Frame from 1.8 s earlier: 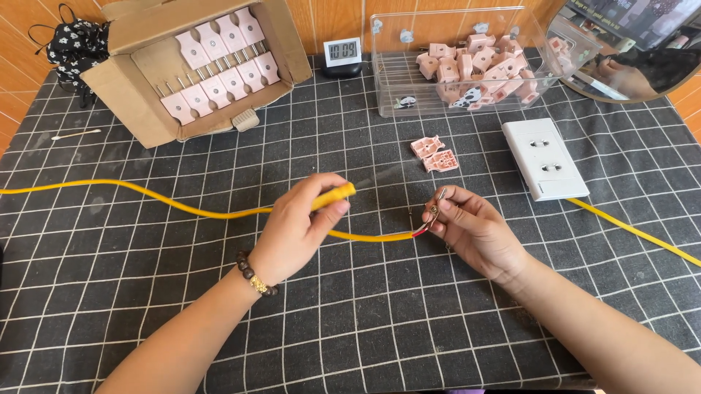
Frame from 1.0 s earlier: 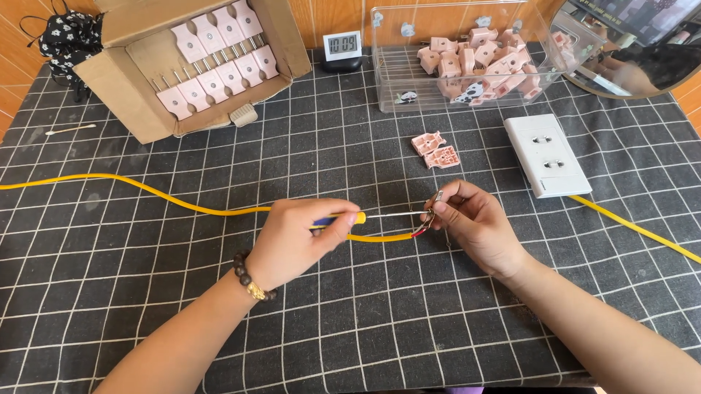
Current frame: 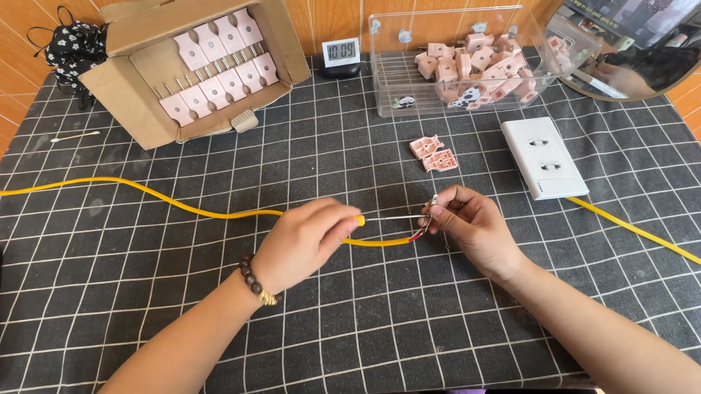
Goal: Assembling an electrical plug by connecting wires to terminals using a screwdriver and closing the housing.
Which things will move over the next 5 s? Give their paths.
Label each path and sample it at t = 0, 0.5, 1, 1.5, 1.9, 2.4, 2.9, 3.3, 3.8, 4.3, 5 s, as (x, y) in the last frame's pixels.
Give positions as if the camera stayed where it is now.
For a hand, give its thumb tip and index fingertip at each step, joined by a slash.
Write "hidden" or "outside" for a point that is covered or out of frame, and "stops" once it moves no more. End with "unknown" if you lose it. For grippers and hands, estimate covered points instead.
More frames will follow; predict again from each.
yellow and blue screwdriver: (357, 221) (360, 224) (354, 217) (349, 270) (350, 268) (351, 270) (350, 263) stops
yellow cable with exposed wire ends: (219, 216) (218, 216) (216, 216) (214, 216) (214, 217) (215, 217) (215, 217) (214, 209) stops
left hand: (353, 220)/(363, 213) (347, 221)/(359, 204) (343, 220)/(359, 211) (371, 254)/(365, 249) (370, 253)/(365, 247) (371, 254)/(366, 248) (369, 250)/(366, 244) (365, 240)/(360, 235) (362, 238)/(360, 231) (365, 240)/(360, 233) (367, 242)/(361, 237)
right hand: (432, 209)/(432, 208) (432, 208)/(432, 207) (431, 208)/(429, 206) (434, 208)/(428, 210) (424, 219)/(426, 212) (418, 225)/(420, 226) (421, 222)/(419, 217) (427, 213)/(418, 228) (434, 203)/(424, 206) (437, 218)/(439, 211) (436, 200)/(423, 190)

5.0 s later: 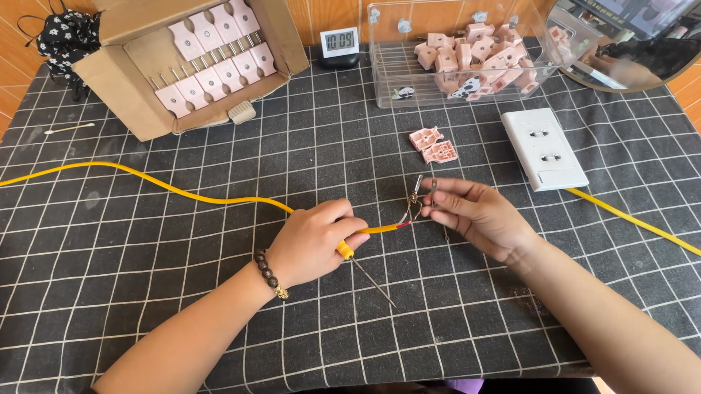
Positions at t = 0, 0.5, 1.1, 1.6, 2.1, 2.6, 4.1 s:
yellow and blue screwdriver: (347, 253) (349, 256) (350, 257) (347, 248) (349, 225) (353, 204) (349, 217)
metal plug prong: (430, 192) (429, 201) (427, 209) (426, 209) (430, 199) stops
left hand: (366, 236)/(361, 232) (367, 241)/(363, 237) (366, 243)/(364, 238) (362, 235)/(359, 231) (357, 229)/(349, 204) (350, 208)/(352, 196) (349, 220)/(362, 215)
right hand: (435, 194)/(422, 184) (433, 202)/(426, 198) (429, 208)/(421, 203) (431, 204)/(421, 206) (434, 202)/(425, 194) stops

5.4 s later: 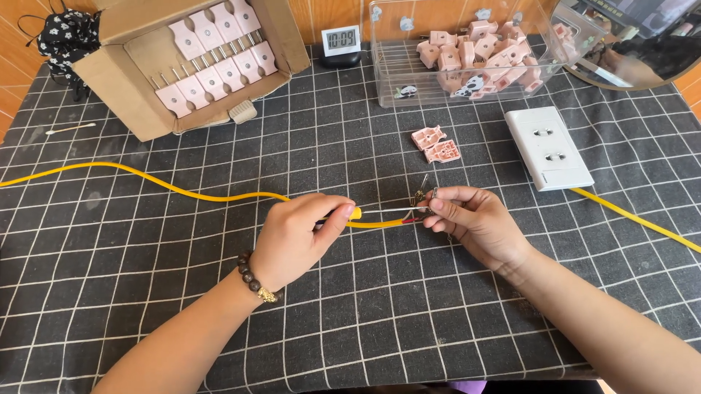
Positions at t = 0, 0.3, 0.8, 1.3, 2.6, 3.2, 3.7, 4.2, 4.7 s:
yellow and blue screwdriver: (354, 212) (357, 215) (359, 217) (359, 220) (333, 185) stops
pink plug housing base: (442, 152) (442, 152) (442, 152) (442, 152) (442, 152) (444, 149) (459, 157) (462, 164) (449, 180)
metal plug prong: (430, 200) (430, 199) (431, 200) (428, 202) (412, 182) stops
left hand: (348, 208)/(354, 205) (352, 214)/(357, 211) (357, 220)/(362, 213) (359, 226)/(365, 214) (369, 232)/(380, 221) (368, 230)/(378, 221) (368, 230)/(377, 222) (369, 232)/(378, 221) (373, 232)/(383, 222)
right hand: (435, 203)/(428, 196) (434, 201)/(426, 196) (436, 200)/(428, 195) (431, 208)/(426, 201) (432, 195)/(425, 175) (420, 210)/(436, 158) (433, 190)/(445, 158) (452, 180)/(470, 152) (439, 191)/(447, 172)

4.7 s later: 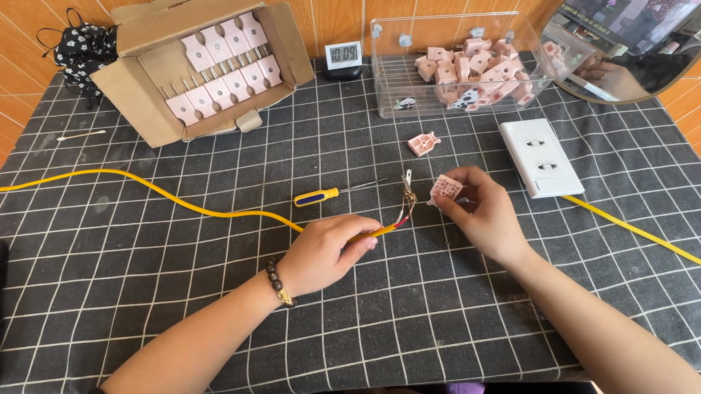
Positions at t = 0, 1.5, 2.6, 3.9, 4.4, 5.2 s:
yellow cable with exposed wire ends: (218, 213) (220, 222) (216, 224) (211, 232) (209, 233) (217, 241)
pink plug housing base: (446, 189) (425, 217) (421, 217) stops
metal plug prong: (409, 186) (425, 200) stops
left hand: (373, 238)/(382, 229) (374, 245)/(397, 237) (366, 239)/(393, 229) (366, 242)/(390, 230) (364, 243)/(389, 232) (373, 255)/(397, 243)
right hand: (436, 200)/(443, 181) (417, 224)/(407, 223) (414, 225)/(406, 227) (413, 228)/(403, 218) (407, 234)/(400, 222) (417, 214)/(407, 214)

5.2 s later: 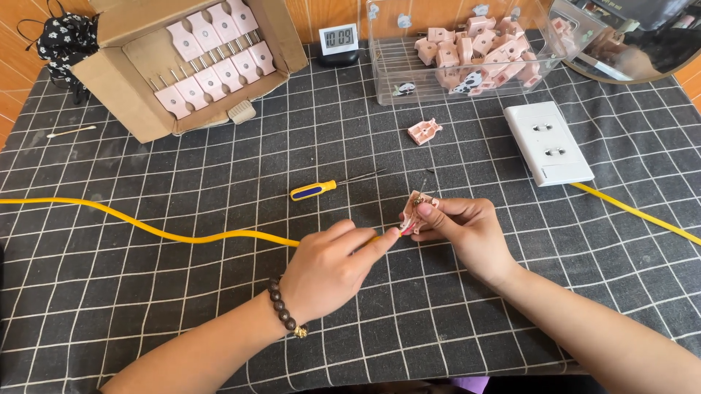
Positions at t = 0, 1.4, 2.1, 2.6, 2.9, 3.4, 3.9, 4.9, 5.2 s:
yellow cable with exposed wire ends: (210, 239) (209, 246) (196, 248) (203, 249) (205, 248) (208, 244) (213, 234) stops
pink plug housing base: (417, 212) (394, 254) (396, 264) (398, 255) (399, 252) (413, 242) (408, 234) (400, 231) (398, 225)
pink plug housing cover: (424, 131) (424, 131) (425, 145) (361, 214) (361, 219) (393, 241) (397, 233) (397, 238) (390, 227)
metal plug prong: (423, 193) hidden (399, 242) (402, 234) (405, 229) (408, 220) (411, 211) (406, 229) (396, 212)
left hand: (373, 249)/(398, 237) (386, 228)/(394, 205) (423, 145)/(420, 129) (346, 218)/(353, 210) (360, 240)/(366, 213) (399, 266)/(402, 242) (395, 252)/(401, 235) (396, 243)/(396, 222) (392, 227)/(393, 215)
right hand: (418, 206)/(407, 206) (384, 252)/(385, 257) (385, 266)/(389, 269) (386, 253)/(389, 262) (390, 247)/(392, 260) (398, 238)/(401, 251) (391, 247)/(390, 241) (388, 256)/(386, 233) (386, 243)/(383, 218)

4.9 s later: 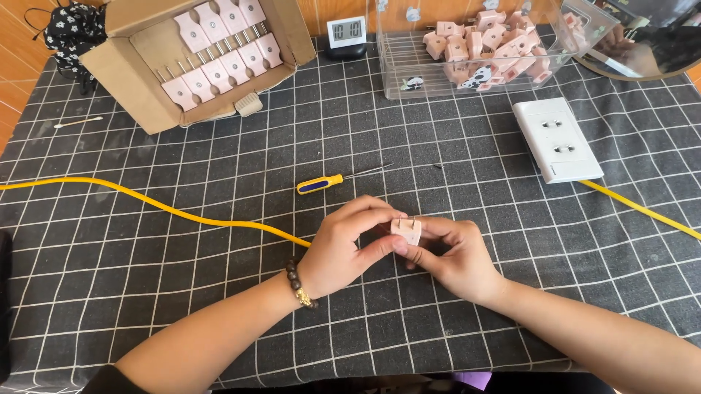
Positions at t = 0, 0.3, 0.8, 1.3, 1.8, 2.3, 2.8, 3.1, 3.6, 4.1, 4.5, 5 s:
pink plug housing base: (406, 227) (405, 220) (393, 214) (393, 215) (391, 210) (398, 211) (397, 216) (392, 210) (404, 225) (413, 234) (411, 226) (405, 216)
pink plug housing cover: (405, 233) (397, 222) (391, 223) (390, 223) (388, 218) (395, 219) (397, 224) (393, 218) (402, 232) (404, 238) (408, 233) (403, 226)
small dark screw: (437, 165) (437, 165) (435, 166) (431, 182) (396, 222) hidden hidden hidden hidden hidden hidden hidden
metal plug prong: (413, 224) (403, 207) (394, 198) (395, 199) (392, 193) (393, 192) (393, 191) (394, 191) (405, 205) (410, 209) (415, 212) (408, 204)
left hand: (403, 238)/(403, 217) (399, 222)/(400, 210) (391, 215)/(394, 203) (392, 217)/(395, 205) (391, 211)/(389, 200) (392, 215)/(394, 200) (395, 218)/(398, 203) (391, 213)/(393, 199) (397, 225)/(403, 211) (397, 227)/(407, 214) (399, 229)/(402, 218) (397, 224)/(399, 212)
right hand: (394, 251)/(392, 228) (392, 237)/(390, 212) (455, 183)/(438, 169) (443, 188)/(440, 185) (404, 227)/(402, 224) (399, 225)/(410, 191) (406, 232)/(406, 185) (461, 228)/(452, 224) (418, 225)/(414, 220) (413, 230)/(402, 233) (403, 255)/(408, 239) (399, 245)/(403, 227)

